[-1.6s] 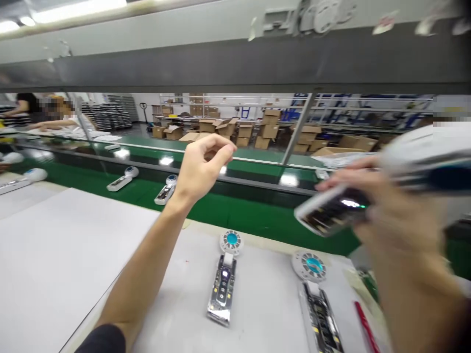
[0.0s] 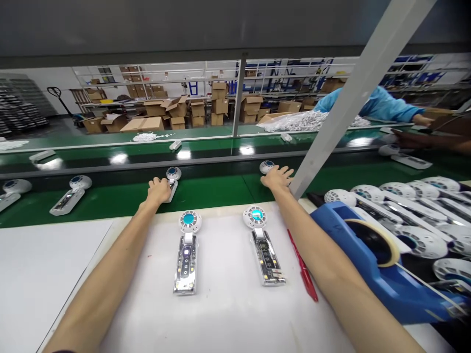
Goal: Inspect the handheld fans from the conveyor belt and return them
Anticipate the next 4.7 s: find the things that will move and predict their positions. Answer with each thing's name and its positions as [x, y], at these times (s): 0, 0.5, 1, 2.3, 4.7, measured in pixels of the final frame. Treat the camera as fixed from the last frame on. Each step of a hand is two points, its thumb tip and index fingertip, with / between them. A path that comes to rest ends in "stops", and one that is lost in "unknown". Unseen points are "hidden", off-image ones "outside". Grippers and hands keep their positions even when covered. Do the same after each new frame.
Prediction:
white handheld fan with clear handle: [171, 182] [161, 183] hidden outside outside
white handheld fan with clear handle: [274, 176] [259, 179] [254, 127] hidden [166, 162]
right hand: [263, 176]/[273, 167] [254, 174]/[257, 176] [247, 148]/[242, 139] [201, 208]/[170, 129] [241, 151]/[242, 151]

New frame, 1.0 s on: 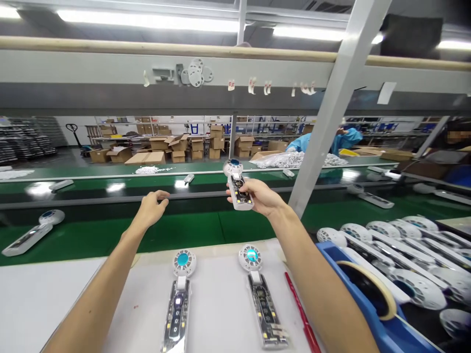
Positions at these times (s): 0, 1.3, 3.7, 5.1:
white handheld fan with clear handle: [238, 185] hidden [168, 203] [92, 229]
right hand: [238, 191]/[233, 182] [195, 251]/[175, 183] [234, 191]/[235, 189] [260, 199]/[274, 191]

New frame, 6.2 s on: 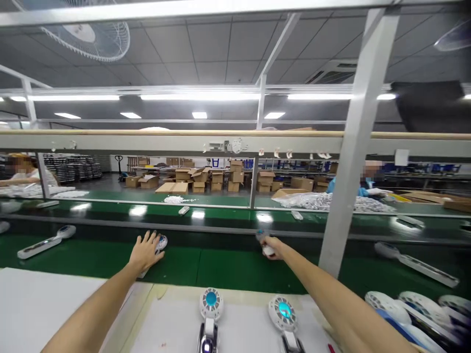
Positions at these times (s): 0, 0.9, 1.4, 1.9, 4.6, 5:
white handheld fan with clear handle: [266, 244] [224, 225] [221, 234] [223, 232] [191, 215] [202, 253]
white handheld fan with clear handle: [417, 264] [417, 264] [417, 264] [417, 264] [417, 264] [285, 254]
left hand: [163, 251]/[162, 236] [245, 221]/[246, 213] [240, 218]/[236, 226] [241, 218]/[237, 229] [207, 208]/[202, 210] [210, 240]/[207, 243]
right hand: [255, 228]/[255, 231] [245, 243]/[242, 206] [234, 253]/[227, 214] [235, 252]/[229, 213] [287, 257]/[296, 250] [283, 255]/[287, 254]

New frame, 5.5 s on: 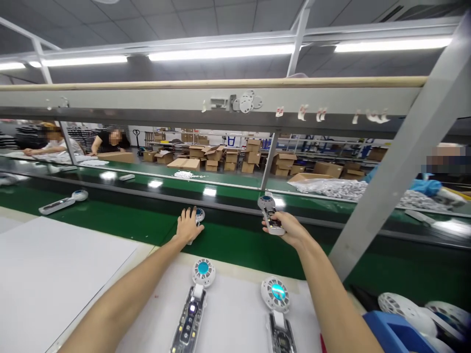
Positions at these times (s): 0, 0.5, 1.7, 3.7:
white handheld fan with clear handle: [271, 215] [295, 191] [228, 212] [267, 222]
left hand: [201, 225]/[195, 207] [216, 191]/[215, 180] [230, 195]/[231, 202] [225, 265]/[214, 247]
right hand: [268, 213]/[266, 211] [267, 204]/[269, 171] [232, 229]/[232, 184] [257, 210]/[260, 212]

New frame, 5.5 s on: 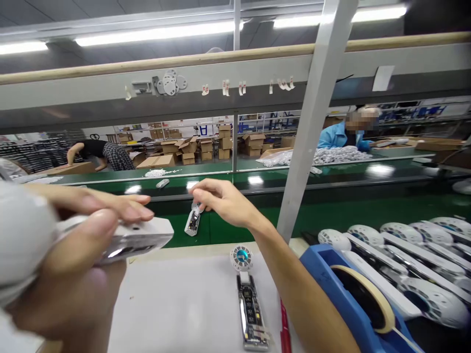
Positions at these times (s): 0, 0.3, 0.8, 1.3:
white handheld fan with clear handle: [70, 240] [145, 200] [175, 200] [227, 217]
left hand: [108, 214]/[97, 220] [169, 184]/[162, 186] [175, 185]/[166, 180] [175, 193]/[171, 185]
right hand: [192, 194]/[188, 197] [170, 238]/[153, 215] [177, 216]/[177, 210] [222, 215]/[225, 215]

